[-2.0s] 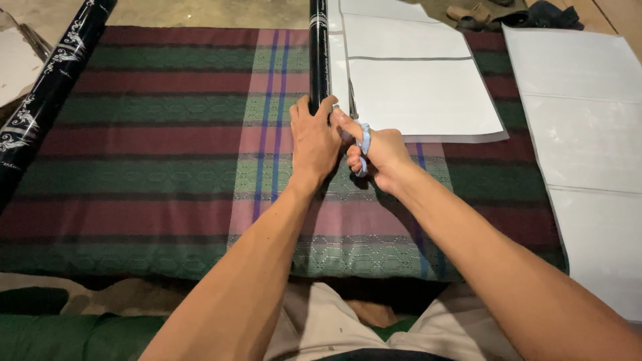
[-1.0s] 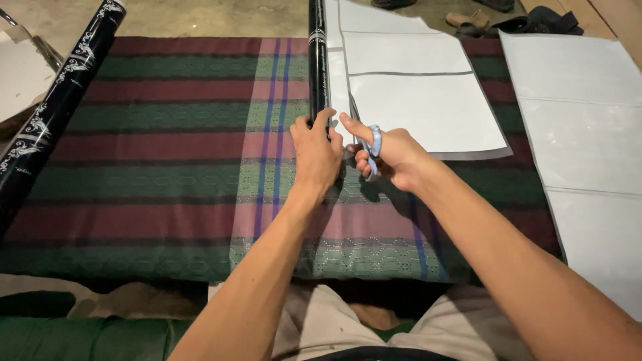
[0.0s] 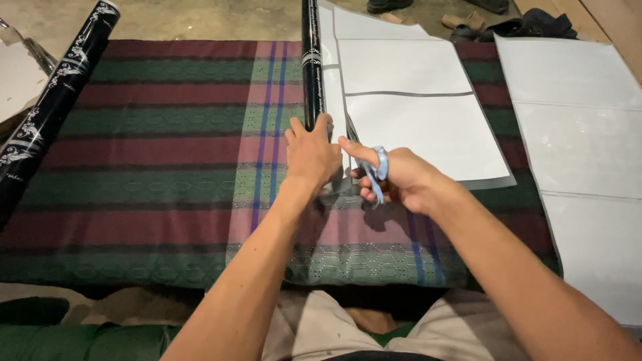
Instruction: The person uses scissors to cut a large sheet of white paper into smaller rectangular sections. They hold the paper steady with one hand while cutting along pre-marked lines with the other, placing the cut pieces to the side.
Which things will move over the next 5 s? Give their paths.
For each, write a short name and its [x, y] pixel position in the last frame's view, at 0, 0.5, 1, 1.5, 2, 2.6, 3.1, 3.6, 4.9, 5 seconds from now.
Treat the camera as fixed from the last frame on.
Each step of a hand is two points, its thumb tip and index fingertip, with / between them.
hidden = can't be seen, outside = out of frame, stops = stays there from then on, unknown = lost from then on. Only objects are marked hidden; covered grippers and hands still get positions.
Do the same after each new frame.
scissors with light blue handles: [362, 155] [356, 166] [355, 165] [357, 167] [358, 165] [358, 164] [356, 162] [354, 157] [351, 130] [352, 127]
right hand: [339, 140]/[352, 175] [336, 153]/[342, 186] [334, 157]/[349, 190] [335, 162]/[351, 192] [337, 161]/[350, 194] [343, 152]/[347, 184] [338, 155]/[349, 185] [339, 147]/[347, 178] [332, 121]/[340, 147] [330, 115]/[340, 145]

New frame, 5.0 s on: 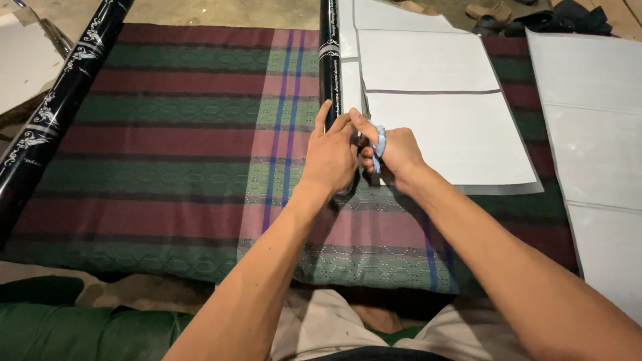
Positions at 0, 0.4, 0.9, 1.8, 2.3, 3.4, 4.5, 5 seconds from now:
scissors with light blue handles: [371, 126] [370, 106] [368, 91] [386, 146] [375, 154] [369, 137] [368, 126] [368, 128]
slim black patterned roll of film: [330, 50] [330, 50] [329, 49] [325, 75] [323, 82] stops
laminated white three-panel sheet: [427, 60] [427, 60] [427, 60] [429, 83] [428, 89] stops
left hand: [351, 147]/[358, 126] [352, 145]/[360, 129] [350, 145]/[359, 123] [339, 189]/[354, 161] [343, 137]/[341, 120] [333, 130]/[342, 111] [336, 141]/[342, 120] [334, 140]/[342, 120]
right hand: [350, 113]/[358, 144] [349, 97]/[359, 131] [345, 82]/[358, 114] [374, 138]/[379, 177] [362, 144]/[366, 183] [355, 121]/[357, 162] [349, 116]/[356, 150] [351, 114]/[356, 153]

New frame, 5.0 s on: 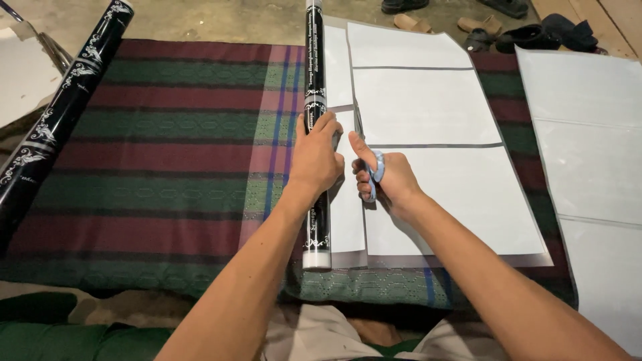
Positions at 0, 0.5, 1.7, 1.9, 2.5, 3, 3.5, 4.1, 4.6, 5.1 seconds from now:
scissors with light blue handles: [364, 146] [364, 143] [358, 110] [357, 105] [351, 86] [354, 124] [386, 132] [401, 101] [388, 104] [389, 107]
slim black patterned roll of film: [315, 99] [315, 99] [315, 99] [315, 99] [310, 100] [302, 130] [300, 124] [280, 128] stops
left hand: [331, 155]/[339, 136] [331, 155]/[339, 137] [332, 156]/[339, 137] [332, 155]/[339, 136] [327, 154]/[339, 135] [316, 194]/[329, 168] [318, 183]/[324, 160] [402, 260]/[412, 216] [433, 269]/[435, 244] [433, 301]/[445, 248]
right hand: [347, 133]/[353, 170] [345, 131]/[352, 167] [339, 98]/[349, 136] [339, 94]/[348, 129] [336, 72]/[350, 107] [334, 112]/[343, 148] [358, 153]/[385, 171] [409, 138]/[404, 134] [367, 133]/[403, 149] [367, 135]/[398, 152]

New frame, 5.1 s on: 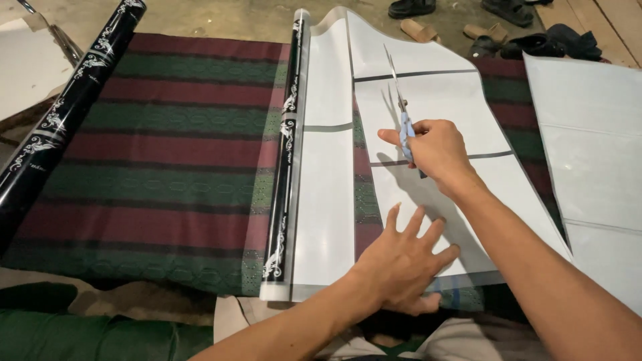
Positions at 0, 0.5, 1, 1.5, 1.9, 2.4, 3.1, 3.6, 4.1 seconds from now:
scissors with light blue handles: [402, 105] [404, 102] [373, 130] [362, 123] [358, 115] [356, 113] [354, 106] [354, 99] [354, 96]
slim black patterned roll of film: [293, 119] [293, 119] [293, 119] [293, 119] [281, 119] stops
laminated white three-panel sheet: [431, 115] [430, 126] [426, 130] stops
left hand: [440, 300]/[454, 247] [424, 267]/[423, 262] [408, 280]/[400, 273] [360, 163]/[350, 175] [300, 152]/[298, 123] [291, 154]/[295, 124] stops
right hand: [379, 133]/[411, 150] [383, 127]/[402, 139] [363, 110]/[368, 152] [346, 108]/[351, 144] [336, 99]/[346, 136] [336, 102]/[346, 137] [337, 91]/[346, 129] [340, 83]/[346, 122] [338, 81]/[347, 118]

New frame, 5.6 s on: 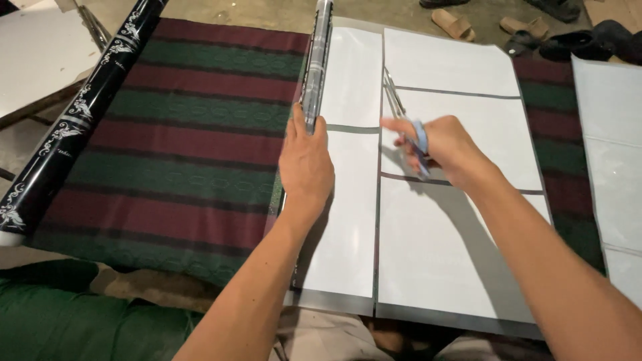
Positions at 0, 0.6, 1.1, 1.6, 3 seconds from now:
scissors with light blue handles: [401, 117] [526, 118] [549, 121] [597, 156] [420, 124]
slim black patterned roll of film: [309, 120] [308, 120] [307, 122] [325, 161] [324, 148]
laminated white three-panel sheet: [457, 137] [457, 137] [471, 146] [507, 189] [497, 170]
left hand: [312, 153]/[319, 122] [309, 150]/[316, 124] [317, 149]/[318, 125] [333, 183]/[339, 159] [347, 151]/[334, 127]
right hand: [379, 123]/[400, 150] [484, 146]/[546, 140] [530, 166]/[553, 154] [570, 204]/[598, 188] [404, 106]/[411, 139]

